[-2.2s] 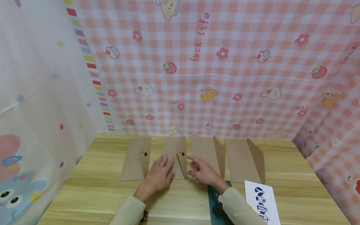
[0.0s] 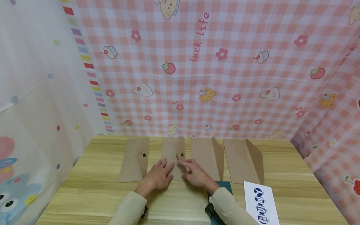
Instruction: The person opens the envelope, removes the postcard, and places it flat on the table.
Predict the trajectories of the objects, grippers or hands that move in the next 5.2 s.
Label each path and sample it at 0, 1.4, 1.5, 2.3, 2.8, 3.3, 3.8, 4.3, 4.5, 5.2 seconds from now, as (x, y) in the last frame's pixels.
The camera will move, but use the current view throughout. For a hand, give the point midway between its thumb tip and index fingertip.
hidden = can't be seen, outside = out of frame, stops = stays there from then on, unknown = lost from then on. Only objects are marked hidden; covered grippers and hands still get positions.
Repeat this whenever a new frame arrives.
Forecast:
right hand: (179, 165) (184, 164) (185, 163) (190, 160) (190, 159) (190, 158) (188, 156) (187, 155) stops

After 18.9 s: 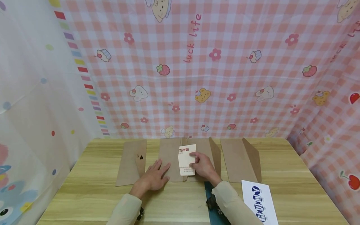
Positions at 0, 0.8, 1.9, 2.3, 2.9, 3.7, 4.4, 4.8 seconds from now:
cream postcard with red text: (187, 160) (188, 160) (191, 161) (192, 160) (193, 160) (192, 165) (191, 169) (191, 174)
right hand: (188, 157) (191, 158) (193, 158) (194, 157) (196, 158) (195, 161) (194, 166) (194, 170)

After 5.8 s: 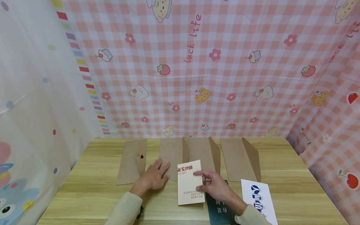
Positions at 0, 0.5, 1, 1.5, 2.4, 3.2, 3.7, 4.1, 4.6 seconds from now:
cream postcard with red text: (190, 182) (188, 187) (188, 192) (185, 196) (183, 202) stops
right hand: (193, 179) (191, 183) (190, 187) (188, 191) (187, 196) stops

